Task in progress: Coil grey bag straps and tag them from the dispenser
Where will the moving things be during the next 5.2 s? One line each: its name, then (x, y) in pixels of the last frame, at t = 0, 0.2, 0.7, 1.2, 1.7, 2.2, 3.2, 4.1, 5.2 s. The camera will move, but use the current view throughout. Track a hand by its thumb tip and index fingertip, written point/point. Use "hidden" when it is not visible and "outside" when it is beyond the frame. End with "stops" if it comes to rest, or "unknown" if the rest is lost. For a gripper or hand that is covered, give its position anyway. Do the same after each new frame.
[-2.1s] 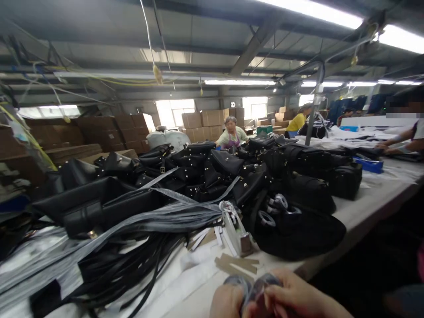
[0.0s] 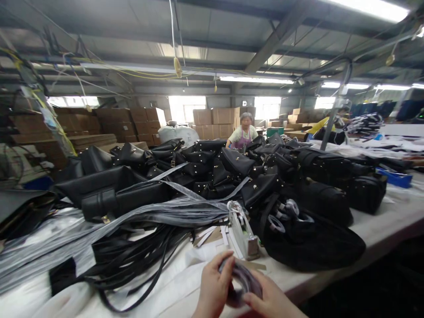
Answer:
grey bag strap: (240, 283) (239, 278) outside outside outside outside outside outside outside
paper tag strip: hidden hidden hidden hidden hidden (250, 262) (242, 260) outside outside
left hand: (237, 260)/(237, 259) (226, 259)/(232, 258) outside outside outside outside outside outside outside
right hand: (241, 295)/(234, 279) (244, 280)/(237, 266) outside (255, 265)/(257, 267) (255, 266)/(257, 268) (263, 264)/(263, 266) (259, 268)/(259, 271) outside outside

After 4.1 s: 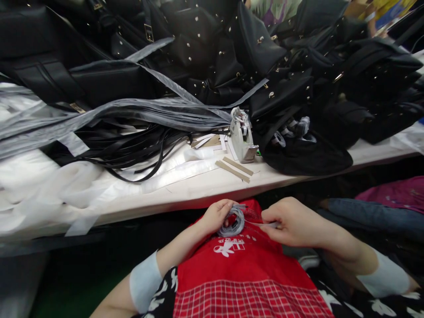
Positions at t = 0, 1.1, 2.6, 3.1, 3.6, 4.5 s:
paper tag strip: (264, 225) (248, 212) (249, 229) (238, 199) (231, 196) (236, 201)
paper tag strip: hidden hidden hidden (245, 236) (253, 201) (220, 160)
left hand: (234, 203)/(238, 207) (232, 205)/(237, 207) (234, 207)/(238, 207) (239, 214)/(238, 210) (234, 207)/(233, 206) (236, 211)/(235, 212)
right hand: (264, 228)/(279, 233) (243, 217)/(247, 217) (251, 220)/(249, 234) (245, 190)/(240, 193) (267, 206)/(255, 202) (233, 202)/(232, 208)

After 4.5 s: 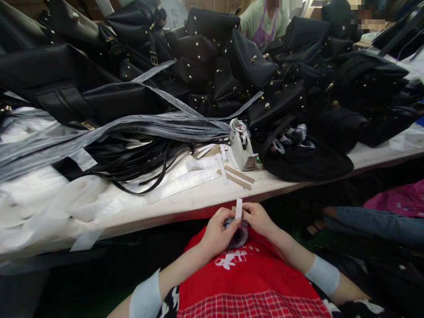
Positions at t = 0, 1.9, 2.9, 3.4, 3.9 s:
grey bag strap: (237, 233) (229, 220) (235, 212) (231, 203) (227, 195)
paper tag strip: (238, 210) (240, 209) (236, 212) (232, 205) (228, 199)
left hand: (239, 220)/(239, 222) (245, 207)/(240, 208) (237, 209)/(235, 205) unknown
right hand: (236, 211)/(235, 217) (245, 215)/(235, 207) (254, 147)/(250, 154) (255, 156)/(253, 156) unknown

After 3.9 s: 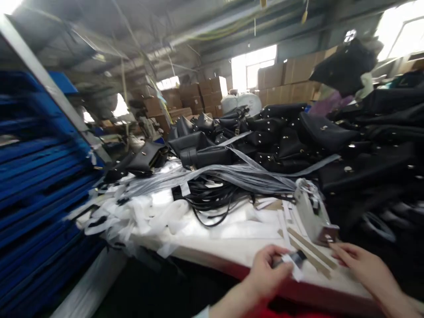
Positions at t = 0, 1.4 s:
grey bag strap: (291, 261) (282, 254)
paper tag strip: (293, 267) (284, 252)
left hand: (293, 266)/(287, 256) (283, 259)/(287, 253)

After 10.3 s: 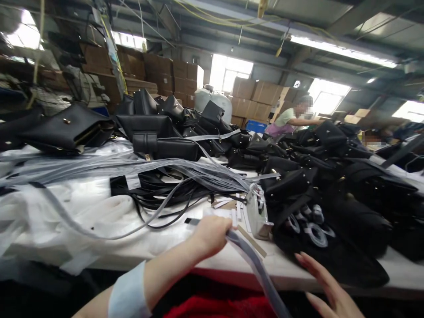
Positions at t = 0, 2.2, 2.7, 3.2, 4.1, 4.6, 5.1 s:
grey bag strap: (246, 250) hidden (282, 262) (263, 255) (261, 249) (236, 219) (250, 240)

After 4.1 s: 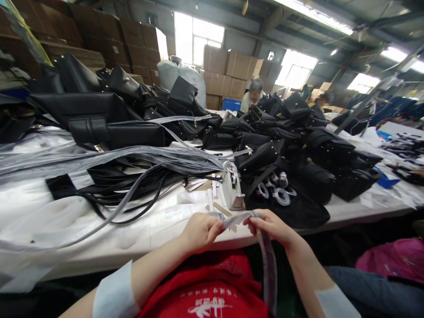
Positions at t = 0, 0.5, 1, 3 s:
grey bag strap: (229, 221) (204, 199) (219, 215) (212, 242)
left hand: (224, 222)/(217, 235) (195, 177)/(206, 192) (225, 221)/(214, 230) (217, 230)/(217, 227)
right hand: (251, 221)/(246, 228) (232, 223)/(226, 220) (231, 217)/(235, 223) (210, 241)/(216, 239)

